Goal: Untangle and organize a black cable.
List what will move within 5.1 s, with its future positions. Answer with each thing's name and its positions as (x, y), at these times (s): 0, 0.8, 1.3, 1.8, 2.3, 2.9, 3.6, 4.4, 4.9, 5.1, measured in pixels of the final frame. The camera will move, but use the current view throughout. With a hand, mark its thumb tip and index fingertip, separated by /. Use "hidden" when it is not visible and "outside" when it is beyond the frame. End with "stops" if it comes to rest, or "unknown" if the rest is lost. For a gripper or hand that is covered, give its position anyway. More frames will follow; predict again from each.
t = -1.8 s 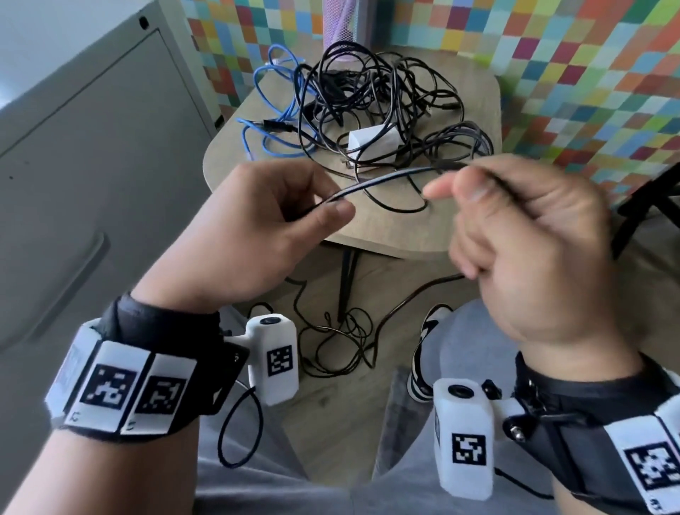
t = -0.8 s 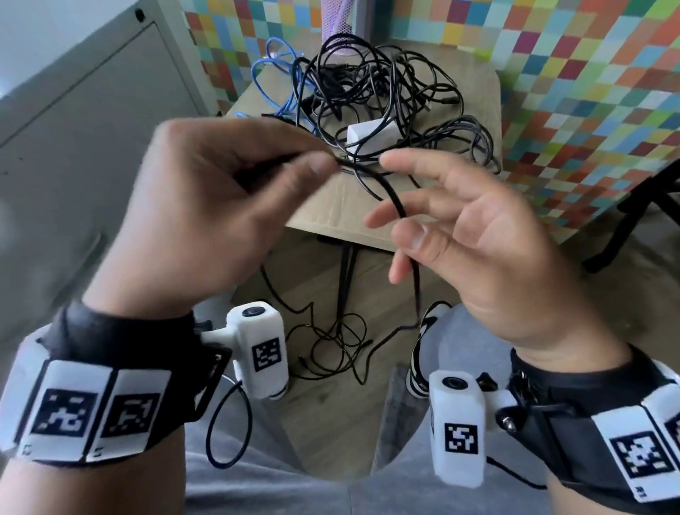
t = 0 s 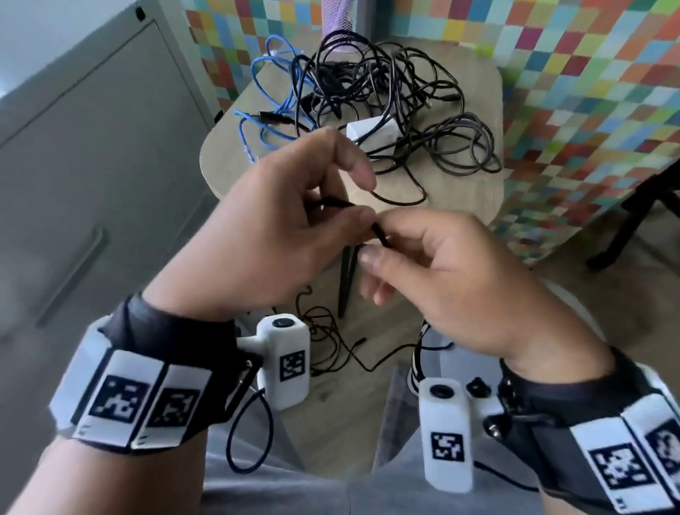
long black cable with barrel plug: (376, 228) (381, 209) (378, 222) (441, 142) (392, 234) (392, 120) (405, 46) (388, 153) (375, 161) (360, 120)
left hand: (367, 212)/(363, 191) (365, 182)/(339, 224) (324, 173)/(335, 187) (322, 197)/(315, 254) (358, 204)/(364, 203) (286, 158)/(304, 199) (297, 165)/(303, 203) (305, 177)/(278, 217) (318, 162)/(320, 208) (267, 119)/(311, 148)
right hand: (367, 247)/(358, 263) (381, 212)/(349, 204) (435, 237)/(397, 220) (572, 118)/(527, 129) (403, 211)/(385, 184) (509, 185)/(476, 178) (543, 153)/(505, 159) (525, 121)/(493, 141) (432, 178)/(403, 170) (434, 181)/(413, 175)

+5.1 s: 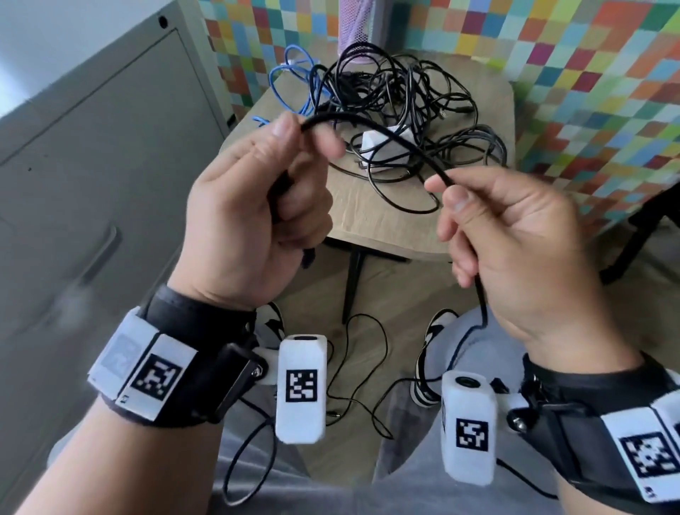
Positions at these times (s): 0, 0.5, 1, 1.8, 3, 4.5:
long black cable with barrel plug: (382, 130) (415, 187) (420, 213) (367, 171) (354, 129) (354, 141)
left hand: (294, 126)/(337, 155) (398, 212)/(428, 186) (378, 227)/(413, 263) (371, 195)/(398, 164) (282, 125)/(350, 102) (287, 120)/(347, 94)
right hand: (451, 190)/(430, 183) (349, 292)/(357, 307) (462, 189)/(464, 181) (366, 283)/(364, 294) (425, 210)/(400, 192) (383, 228)/(364, 208)

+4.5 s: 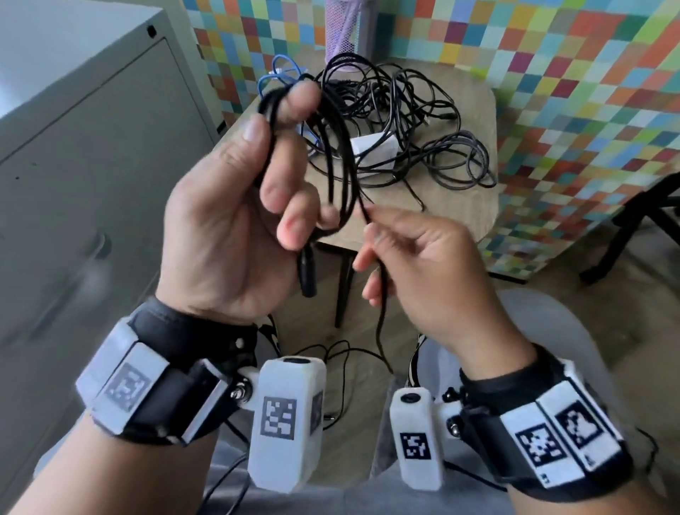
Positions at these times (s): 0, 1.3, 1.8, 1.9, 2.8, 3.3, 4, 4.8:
long black cable with barrel plug: (338, 149) (357, 157) (366, 186) (369, 207) (325, 187) (395, 259) (311, 183) (380, 274)
left hand: (271, 130)/(329, 105) (294, 145)/(336, 157) (369, 208)/(368, 217) (375, 220)/(369, 233) (307, 143)/(339, 158) (385, 234)/(369, 276) (290, 136)/(332, 139) (375, 242)/(353, 306)
right hand: (369, 232)/(350, 213) (393, 210)/(372, 190) (349, 293)/(349, 297) (372, 287)/(371, 286) (330, 272)/(337, 315) (383, 272)/(392, 247) (347, 252)/(355, 288) (396, 236)/(407, 221)

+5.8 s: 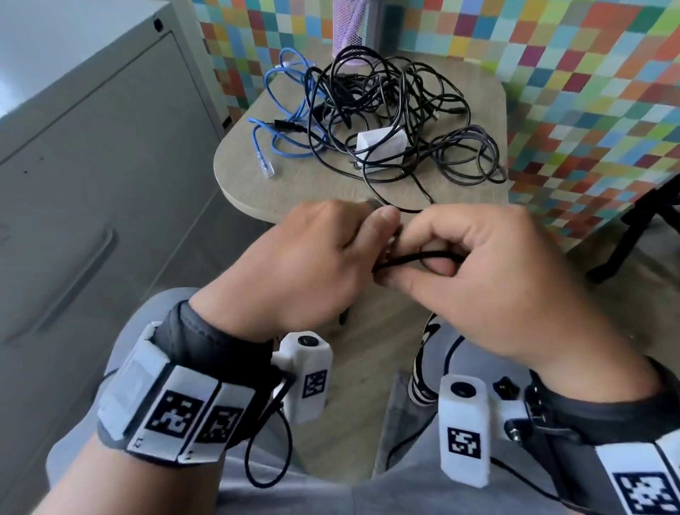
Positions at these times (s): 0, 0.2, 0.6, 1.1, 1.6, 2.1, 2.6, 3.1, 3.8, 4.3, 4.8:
long black cable with barrel plug: (395, 260) (378, 271) (403, 254) (409, 281) (382, 204) (313, 147) (394, 257) (401, 275) (290, 132) (384, 281) (408, 231)
left hand: (399, 206)/(362, 259) (401, 217)/(349, 308) (407, 239)/(373, 266) (413, 196)/(384, 265) (335, 158)/(362, 188) (326, 149)/(335, 159) (399, 225)/(361, 280) (411, 198)/(393, 266) (309, 149)/(319, 140) (399, 229)/(384, 292) (374, 178)/(394, 231)
right hand: (378, 278)/(397, 270) (369, 291)/(378, 211) (387, 231)/(387, 266) (424, 176)/(410, 261) (416, 183)/(409, 228) (358, 290)/(359, 306) (375, 264)/(404, 249) (434, 181)/(396, 253) (352, 258)/(356, 278) (402, 257)/(416, 227) (427, 203)/(409, 196)

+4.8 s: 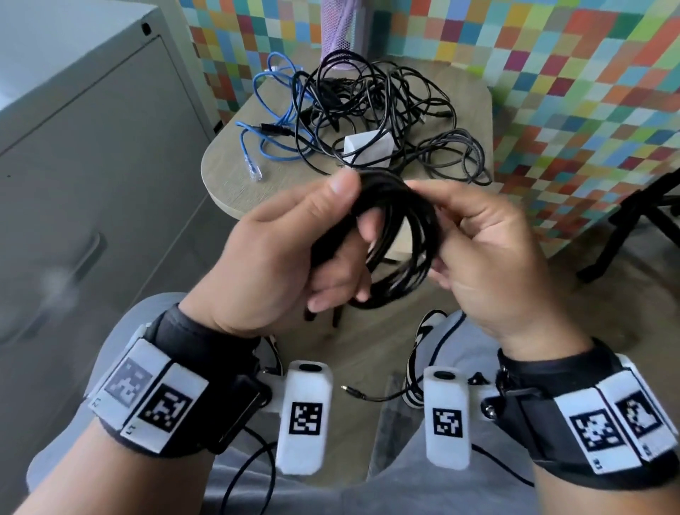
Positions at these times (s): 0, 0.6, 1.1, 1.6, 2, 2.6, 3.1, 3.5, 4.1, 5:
long black cable with barrel plug: (391, 234) (356, 200) (376, 288) (368, 272) (359, 244) (364, 242) (364, 223) (344, 209) (327, 207) (348, 215)
left hand: (355, 181)/(376, 234) (366, 218)/(363, 218) (382, 257)/(358, 301) (369, 193)/(340, 282) (364, 185)/(342, 251) (357, 170)/(343, 229) (353, 170)/(327, 232) (332, 150)/(314, 213) (310, 147)/(292, 214) (309, 145)/(316, 205)
right hand: (411, 206)/(392, 199) (358, 278)/(377, 302) (409, 223)/(398, 207) (372, 218)/(344, 264) (352, 241)/(346, 218) (349, 246)/(360, 191) (386, 243)/(389, 205) (369, 221)/(385, 200) (389, 227)/(384, 207) (356, 238)/(356, 208)

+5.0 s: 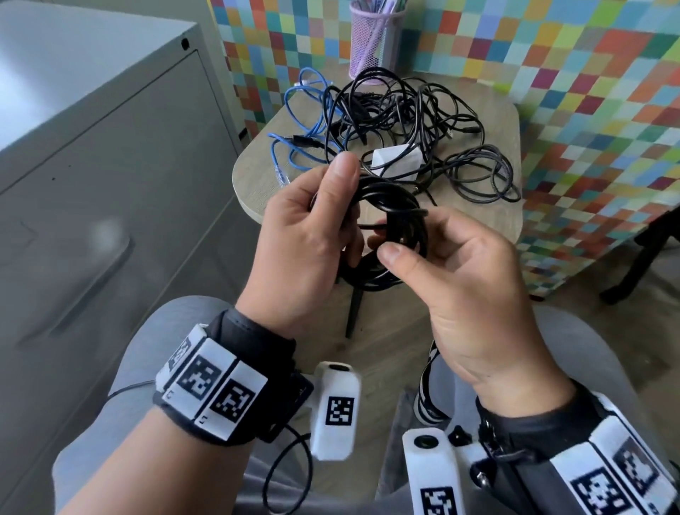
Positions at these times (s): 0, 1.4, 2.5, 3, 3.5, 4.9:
long black cable with barrel plug: (382, 228) (377, 212) (396, 199) (406, 207) (397, 209) (426, 198)
left hand: (349, 158)/(353, 218) (401, 197)/(351, 222) (361, 168)/(358, 217) (376, 191)/(373, 206) (362, 196)/(365, 209) (398, 227)/(401, 220)
right hand: (387, 251)/(389, 221) (399, 232)/(423, 202) (406, 234)/(396, 214) (398, 251)/(403, 222) (415, 235)/(404, 224) (421, 239)/(427, 206)

